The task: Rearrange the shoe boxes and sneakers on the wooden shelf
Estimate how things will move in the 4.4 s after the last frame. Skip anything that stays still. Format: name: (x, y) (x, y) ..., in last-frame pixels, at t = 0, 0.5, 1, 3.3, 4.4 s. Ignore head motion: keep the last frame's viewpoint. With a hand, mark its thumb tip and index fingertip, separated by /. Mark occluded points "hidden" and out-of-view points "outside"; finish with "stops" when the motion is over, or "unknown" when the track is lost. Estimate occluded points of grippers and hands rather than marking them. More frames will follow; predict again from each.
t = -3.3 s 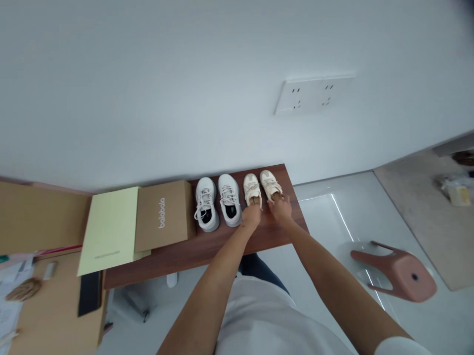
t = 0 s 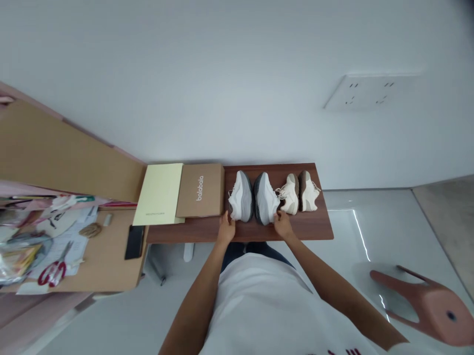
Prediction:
pale yellow shoe box: (159, 194) (159, 194) (159, 194) (152, 203) (164, 200)
brown balabala shoe box: (201, 190) (201, 191) (201, 191) (216, 195) (216, 195)
left hand: (232, 220)/(229, 214) (184, 214)/(190, 215) (189, 215)/(185, 219) (129, 229)/(134, 222) (141, 223)/(146, 221)
right hand: (274, 216)/(276, 215) (220, 212)/(221, 210) (213, 211)/(219, 207) unknown

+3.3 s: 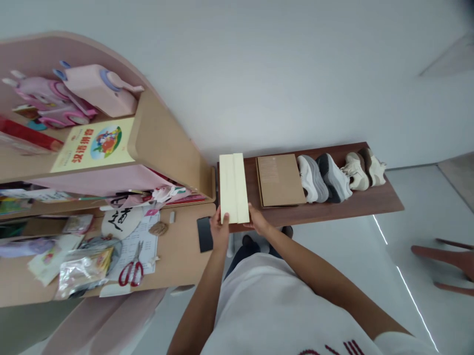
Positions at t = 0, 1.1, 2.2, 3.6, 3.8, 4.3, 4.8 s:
left hand: (224, 213)/(220, 208) (220, 211)/(218, 209) (220, 208)/(224, 208) (213, 206)/(214, 206) (211, 203)/(214, 204) (222, 199)/(219, 196) (228, 201)/(221, 193)

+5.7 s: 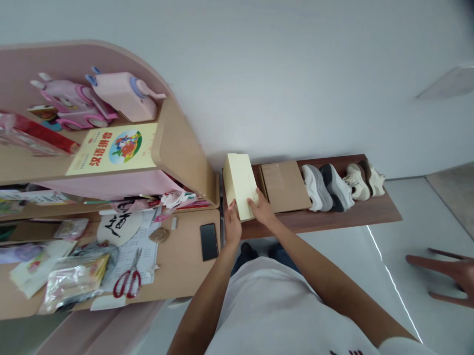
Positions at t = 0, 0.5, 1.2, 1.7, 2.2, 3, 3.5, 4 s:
right hand: (247, 200)/(257, 188) (238, 204)/(259, 189) (248, 201)/(259, 192) (255, 199)/(259, 195) unknown

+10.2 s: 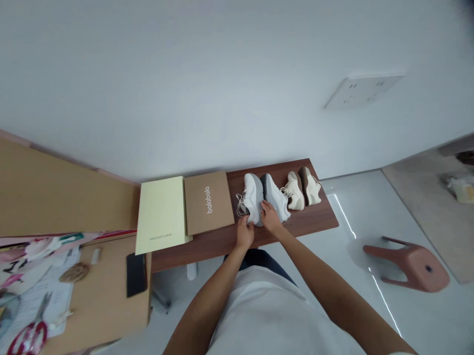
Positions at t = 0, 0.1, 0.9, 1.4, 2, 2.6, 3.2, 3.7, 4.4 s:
white lace-up sneaker: (252, 197) (250, 196) (244, 189) (244, 191) stops
white lace-up sneaker: (276, 196) (276, 196) (276, 196) (276, 196) (276, 196) (276, 196) (273, 197) (268, 190) (264, 188)
left hand: (252, 224)/(251, 216) (252, 220)/(253, 213) (251, 211)/(253, 205) (251, 214)/(253, 207) (251, 215)/(253, 210) (252, 218)/(253, 207) (278, 214)/(264, 207) (268, 207)/(264, 203) (265, 206)/(264, 206)
right hand: (261, 212)/(257, 202) (260, 210)/(255, 201) (254, 205)/(249, 194) (254, 198)/(249, 196) (253, 199)/(248, 197) unknown

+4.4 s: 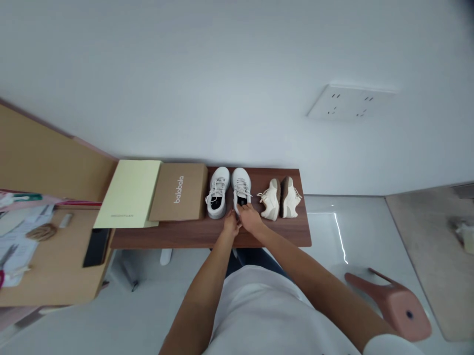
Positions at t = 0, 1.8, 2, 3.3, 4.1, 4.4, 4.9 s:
small cream sneaker: (271, 199) (263, 189) (262, 187) (263, 190) stops
small cream sneaker: (290, 198) (290, 198) (290, 198) (285, 196) (279, 191) stops
left hand: (237, 209)/(237, 209) (263, 212)/(268, 208) (263, 210)/(268, 208) (266, 218)/(265, 204) (265, 224)/(266, 206) (265, 226)/(266, 207) (259, 233)/(261, 222)
right hand: (241, 215)/(236, 208) (268, 200)/(267, 190) (268, 197)/(265, 188) (285, 211)/(286, 210) (275, 207)/(275, 207) (276, 207)/(275, 204) (283, 223)/(281, 219)

